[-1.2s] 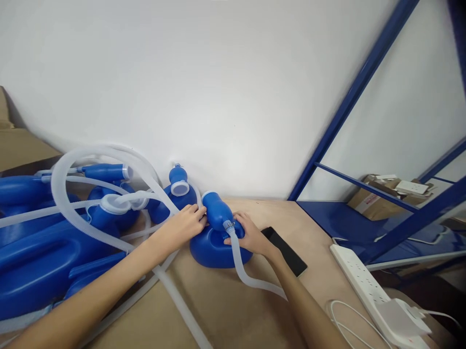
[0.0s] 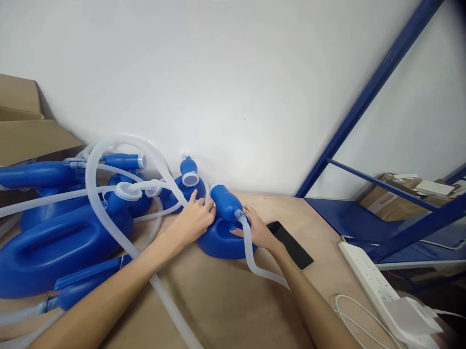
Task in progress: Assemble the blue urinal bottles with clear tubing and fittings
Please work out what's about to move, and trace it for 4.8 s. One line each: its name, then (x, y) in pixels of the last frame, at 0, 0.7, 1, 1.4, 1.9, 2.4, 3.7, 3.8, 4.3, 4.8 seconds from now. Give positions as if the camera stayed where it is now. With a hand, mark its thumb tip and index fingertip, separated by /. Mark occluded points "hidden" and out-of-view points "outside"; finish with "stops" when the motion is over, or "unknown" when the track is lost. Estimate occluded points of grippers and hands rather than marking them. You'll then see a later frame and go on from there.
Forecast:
blue urinal bottle: (224, 239) (222, 240) (231, 237) (233, 243) (234, 244) (239, 242) (232, 245) (232, 238) (222, 248) (222, 248)
blue funnel with hook: (226, 203) (226, 203) (226, 203) (226, 203) (226, 203) (226, 203) (221, 199) (231, 189) (220, 207) (225, 227)
clear corrugated tube: (258, 271) (255, 272) (262, 270) (262, 270) (262, 270) (262, 270) (267, 271) (274, 257) (226, 310) (226, 310)
white neck ring: hidden hidden (200, 208) (204, 220) (208, 217) hidden hidden hidden hidden (180, 226)
translucent flip lid: hidden hidden hidden hidden hidden hidden hidden hidden (197, 194) (187, 188)
white funnel rim ring: (216, 185) (216, 185) (216, 185) (216, 185) (216, 185) (216, 185) (216, 185) (215, 186) (204, 195) (202, 225)
left hand: (205, 213)/(211, 212) (198, 202)/(193, 209) (187, 191)/(189, 182) (215, 214)/(206, 212) (217, 219)/(197, 225) (206, 202)/(184, 211) (211, 238)/(213, 226) (213, 233)/(213, 214) (208, 200)/(204, 175) (185, 174)/(191, 177)
right hand: (229, 230)/(232, 217) (231, 228)/(233, 221) (240, 227)/(243, 221) (243, 227)/(243, 225) (244, 227)/(243, 223) (248, 227)/(248, 222) (237, 207)/(235, 197) (248, 198)/(246, 192) (234, 245)/(242, 203) (233, 248)/(227, 204)

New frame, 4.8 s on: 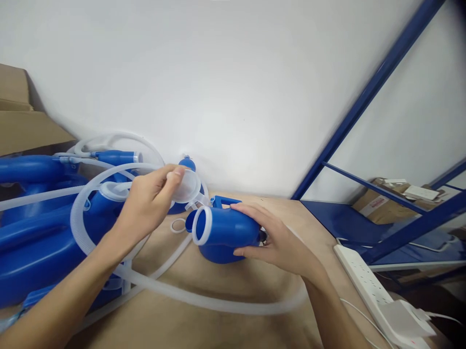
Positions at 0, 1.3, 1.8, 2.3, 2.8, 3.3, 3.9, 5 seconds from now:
blue funnel with hook: (229, 227) (218, 226) (219, 219) (232, 214) (231, 215) (248, 206) (208, 187) (236, 225)
translucent flip lid: (186, 186) (200, 204) (203, 200) (188, 201) (183, 213) (177, 226) stops
white funnel rim ring: (202, 225) (202, 225) (202, 225) (202, 225) (204, 209) hidden hidden hidden
left hand: (185, 171)/(190, 176) (204, 199)/(212, 203) (210, 196)/(203, 214) (190, 196)/(186, 208) (220, 229)/(207, 230) (185, 213)/(164, 221) (204, 203)/(197, 177) (225, 237)/(217, 224)
right hand: (233, 249)/(228, 204) (237, 225)/(215, 223) (239, 224)/(217, 218) (244, 221)/(234, 201) (232, 233)/(231, 198) (252, 223)/(255, 189) (253, 206)/(252, 199) (291, 175)/(287, 190)

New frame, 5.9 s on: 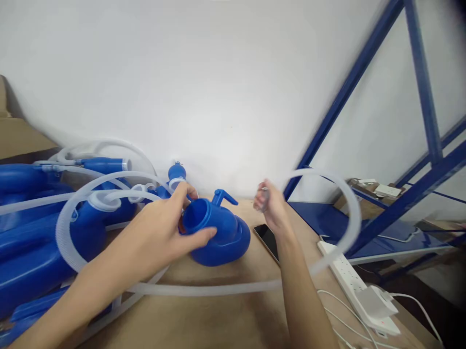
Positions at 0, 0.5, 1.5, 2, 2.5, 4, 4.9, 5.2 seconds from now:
blue urinal bottle: (226, 248) (226, 248) (236, 220) (270, 205) (263, 204) stops
blue funnel with hook: (211, 221) (218, 204) (269, 183) stops
clear corrugated tube: (226, 289) (209, 275) (223, 267) (227, 281) (230, 294) (285, 256) stops
blue urinal bottle: (174, 200) (174, 200) (174, 200) (174, 200) (174, 200) (184, 220) (208, 228) (207, 230)
blue funnel with hook: (177, 174) (177, 174) (177, 174) (177, 174) (177, 174) (177, 174) (222, 200) (221, 202)
clear corrugated tube: (168, 263) (168, 263) (168, 263) (168, 263) (168, 263) (168, 263) (168, 263) (211, 283)
left hand: (212, 230)/(195, 203) (230, 183)/(215, 194) (215, 218)/(212, 208) (261, 202)/(258, 194) (185, 192)/(179, 172) (172, 195)/(174, 189) (190, 202)/(193, 192) (195, 209)/(191, 213)
right hand: (265, 178)/(261, 190) (229, 225)/(225, 219) (298, 190)/(292, 188) unknown

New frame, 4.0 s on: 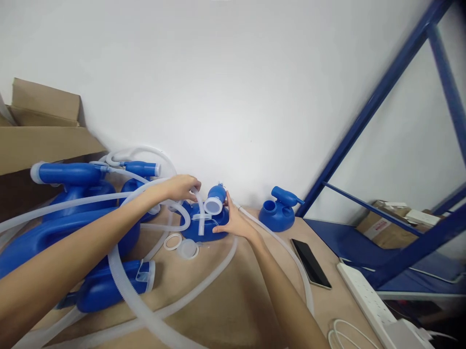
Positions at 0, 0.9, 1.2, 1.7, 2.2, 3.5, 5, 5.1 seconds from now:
blue urinal bottle: (204, 223) (224, 234) (223, 236) (224, 236) (228, 237) (235, 244) stops
blue funnel with hook: (216, 197) (239, 209) (238, 211) (238, 211) (243, 212) (244, 214) (245, 225) (244, 225)
clear corrugated tube: (204, 284) (204, 284) (230, 285) (234, 284) (259, 296) stops
white neck ring: hidden (205, 211) (205, 211) (205, 211) (205, 211) (210, 217) (165, 233) (165, 233)
translucent flip lid: (213, 207) (213, 207) (213, 207) (213, 207) (213, 207) (213, 207) (224, 207) (224, 206)
left hand: (195, 199)/(196, 194) (211, 207)/(213, 198) (214, 215)/(209, 217) (206, 205)/(198, 209) (192, 187)/(197, 181) (224, 232)/(216, 215) (232, 205)/(231, 213) (231, 202)/(230, 216)
right hand: (211, 231)/(227, 190) (240, 219)/(238, 211) (239, 220)/(238, 211) (240, 221)/(238, 210) (245, 222)/(243, 208) (245, 225)/(240, 220) (245, 230)/(245, 208) (244, 231)/(243, 209)

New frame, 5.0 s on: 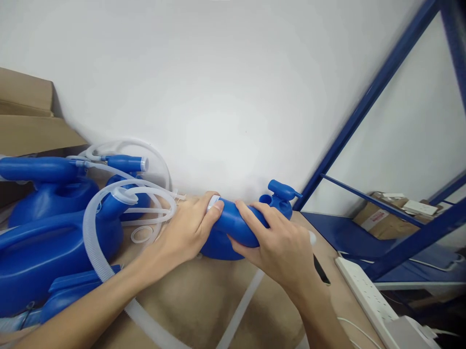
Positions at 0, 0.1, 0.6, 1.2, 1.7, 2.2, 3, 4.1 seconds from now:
blue funnel with hook: (237, 222) (235, 222) (249, 215) (249, 205) (242, 214) (233, 231) (207, 202) (197, 192)
clear corrugated tube: (242, 307) (242, 307) (242, 307) (242, 307) (242, 307) (242, 307) (239, 289) (256, 292)
translucent flip lid: (213, 203) (212, 201) (204, 211) (210, 242) hidden hidden (174, 231) (174, 231)
white funnel rim ring: hidden hidden (226, 203) (226, 203) (226, 203) (208, 219) (156, 256) (156, 256)
left hand: (221, 199)/(221, 209) (219, 196)/(220, 212) (208, 191)/(208, 172) (231, 215)/(232, 222) (197, 208)/(191, 216) (216, 233)/(193, 236) (203, 196)/(200, 186) (192, 176)/(188, 184)
right hand: (237, 228)/(236, 203) (235, 228)/(234, 204) (240, 227)/(247, 198) (240, 213)/(249, 200) (233, 224)/(240, 205) (225, 253)/(223, 214) (236, 222)/(242, 205) (254, 206)/(245, 201)

